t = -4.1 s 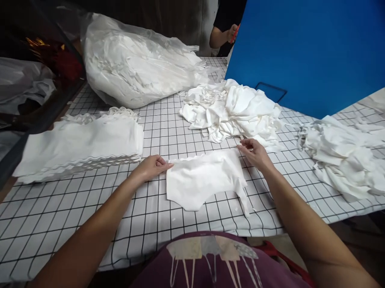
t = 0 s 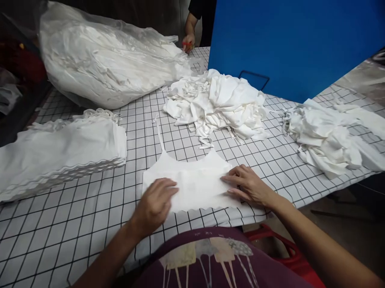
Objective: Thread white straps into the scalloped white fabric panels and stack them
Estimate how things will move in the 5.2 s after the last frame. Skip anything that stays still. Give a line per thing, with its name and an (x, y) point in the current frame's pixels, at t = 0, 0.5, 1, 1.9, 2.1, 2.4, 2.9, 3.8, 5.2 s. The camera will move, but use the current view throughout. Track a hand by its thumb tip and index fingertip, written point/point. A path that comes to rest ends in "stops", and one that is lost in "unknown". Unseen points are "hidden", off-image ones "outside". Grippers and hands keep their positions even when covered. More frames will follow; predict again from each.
left hand: (167, 198)/(179, 192) (224, 179)/(224, 165) (221, 175)/(224, 165) (220, 157)/(220, 163) (223, 156)/(221, 163) (224, 156)/(221, 160) (219, 154)/(217, 156) (208, 174)/(207, 170) (205, 169)/(208, 171)
right hand: (232, 192)/(224, 181) (209, 141)/(210, 142) (254, 137)/(251, 135) (228, 160)/(233, 166) (225, 164)/(227, 170) (223, 160)/(224, 162) (259, 215)/(250, 224) (213, 160)/(214, 163) (209, 166)/(203, 163)

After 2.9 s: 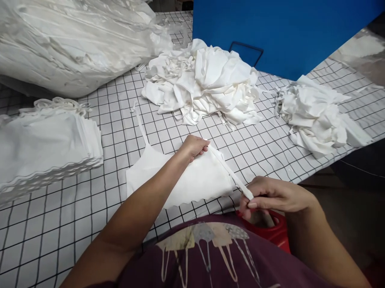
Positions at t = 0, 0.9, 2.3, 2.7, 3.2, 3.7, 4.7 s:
left hand: (209, 143)/(207, 145) (198, 166)/(197, 162) (194, 160)/(198, 163) (196, 162)/(197, 165) stops
right hand: (252, 207)/(243, 216) (202, 151)/(204, 153) (198, 158)/(191, 154) (200, 159)/(200, 159) (198, 161)/(198, 161) (200, 160)/(200, 162) (201, 160)/(200, 162)

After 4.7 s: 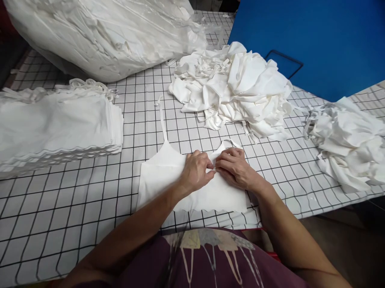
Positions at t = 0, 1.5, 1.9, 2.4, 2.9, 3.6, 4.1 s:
white scalloped camisole panel with straps: (194, 187) (192, 183) (197, 185) (194, 186) (183, 182) (185, 191) (181, 194)
left hand: (214, 171)/(211, 172) (217, 169)/(220, 154) (221, 170)/(221, 154) (169, 136)/(166, 137) (166, 133)/(158, 133) (164, 135)/(157, 135) (167, 153)/(176, 156)
right hand: (219, 168)/(217, 170) (218, 123)/(228, 124) (239, 128)/(237, 126) (223, 157)/(222, 152) (156, 109)/(162, 106) (178, 184)/(176, 182) (182, 147)/(171, 140)

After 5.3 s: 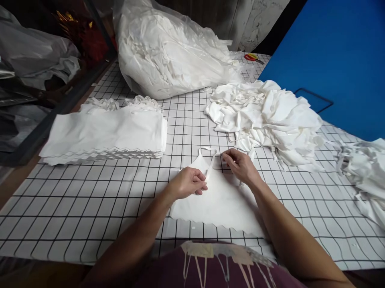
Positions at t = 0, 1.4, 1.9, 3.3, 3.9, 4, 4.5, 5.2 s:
white scalloped camisole panel with straps: (218, 202) (220, 203) (221, 205) (222, 205) (222, 206) (222, 207) (225, 206) (228, 205)
left hand: (207, 184)/(205, 183) (204, 184)/(202, 177) (205, 184)/(203, 179) (205, 182)/(202, 183) (206, 182)/(203, 183) (206, 182)/(203, 183) (206, 182)/(203, 183) (206, 184)/(205, 170)
right hand: (223, 154)/(222, 159) (211, 174)/(212, 176) (208, 176)/(209, 179) (208, 179)/(209, 181) (209, 180)/(210, 181) (210, 179)/(209, 181) (211, 175)/(211, 178) (204, 140)/(208, 136)

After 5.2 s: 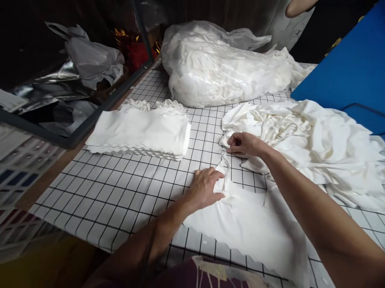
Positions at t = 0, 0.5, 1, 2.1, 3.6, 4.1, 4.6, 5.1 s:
white scalloped camisole panel with straps: (244, 224) (234, 216) (227, 211) (276, 250) stops
white scalloped camisole panel with straps: hidden hidden hidden hidden (354, 268) outside hidden (262, 269)
left hand: (223, 196)/(223, 181) (216, 165)/(221, 163) (226, 149)/(219, 147) unknown
right hand: (225, 149)/(229, 145) (228, 206)/(223, 188) (228, 209)/(223, 186) unknown

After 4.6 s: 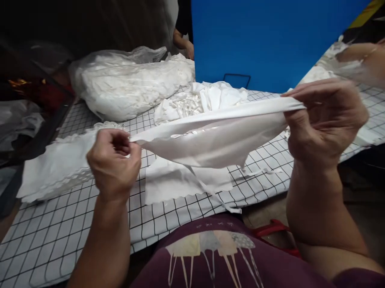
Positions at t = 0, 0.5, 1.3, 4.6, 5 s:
white scalloped camisole panel with straps: (214, 138) (191, 192) (193, 190) (175, 157) (182, 169)
left hand: (135, 147)/(132, 138) (145, 203)/(148, 202) (169, 173)/(170, 174) (148, 167)/(146, 167) (148, 181)/(147, 182)
right hand: (289, 105)/(290, 98) (228, 179)/(225, 174) (218, 162)/(220, 164) (202, 146)/(213, 150) (219, 168)/(229, 175)

